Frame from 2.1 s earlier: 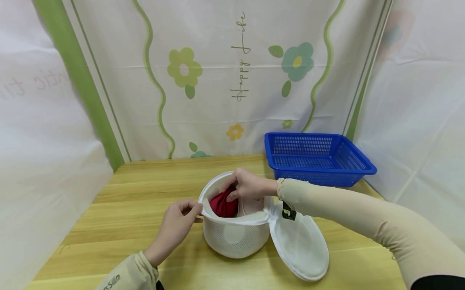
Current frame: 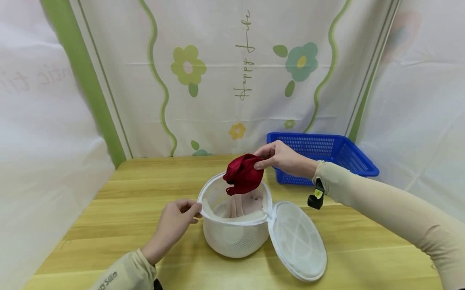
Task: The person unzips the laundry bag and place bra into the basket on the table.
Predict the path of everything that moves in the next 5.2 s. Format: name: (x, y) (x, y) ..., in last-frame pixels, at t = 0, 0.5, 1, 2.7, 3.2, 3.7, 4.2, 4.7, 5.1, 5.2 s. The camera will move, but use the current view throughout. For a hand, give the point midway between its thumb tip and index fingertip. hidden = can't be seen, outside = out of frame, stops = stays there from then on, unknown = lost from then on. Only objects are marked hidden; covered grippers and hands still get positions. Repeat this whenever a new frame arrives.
red bra: (243, 174) (267, 152) (296, 137) hidden hidden (336, 163) stops
right hand: (252, 165) (276, 146) (303, 134) unknown

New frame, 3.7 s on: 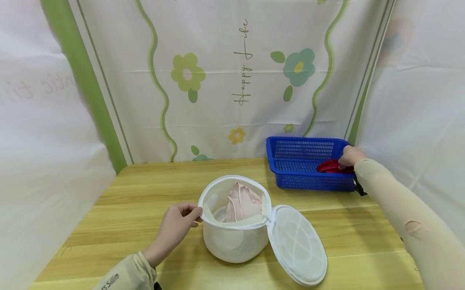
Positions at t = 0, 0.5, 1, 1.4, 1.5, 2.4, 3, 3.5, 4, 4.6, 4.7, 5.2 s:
pale pink bra: (243, 204) (243, 204) (243, 204) (243, 204) (243, 204) (243, 204) (243, 204) (240, 204) (240, 203) (235, 211) stops
right hand: (344, 166) (326, 160) (298, 150) (275, 164) (271, 167) (245, 201) (246, 205) (248, 210) (247, 207) (243, 214) (242, 217) (241, 220)

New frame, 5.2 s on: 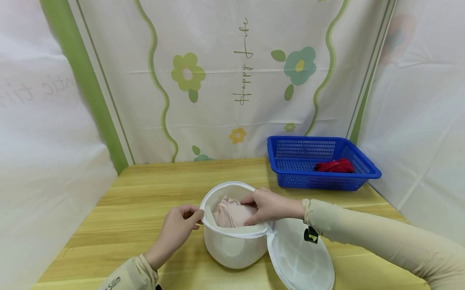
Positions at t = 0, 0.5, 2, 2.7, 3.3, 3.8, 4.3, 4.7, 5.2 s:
pale pink bra: (235, 213) (235, 217) (237, 206) (238, 200) (241, 197) (244, 193) (247, 190) (249, 185) (254, 169)
right hand: (242, 220) (240, 220) (244, 202) (247, 192) (250, 186) (254, 178) (257, 173) (260, 168) (268, 154)

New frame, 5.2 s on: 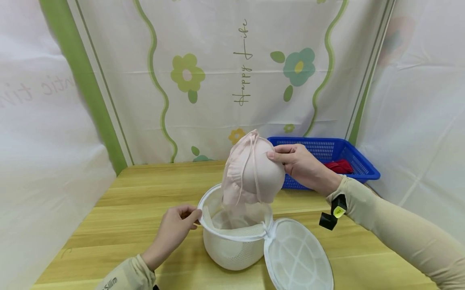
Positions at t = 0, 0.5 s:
pale pink bra: (254, 170) (262, 157)
right hand: (267, 155) (279, 142)

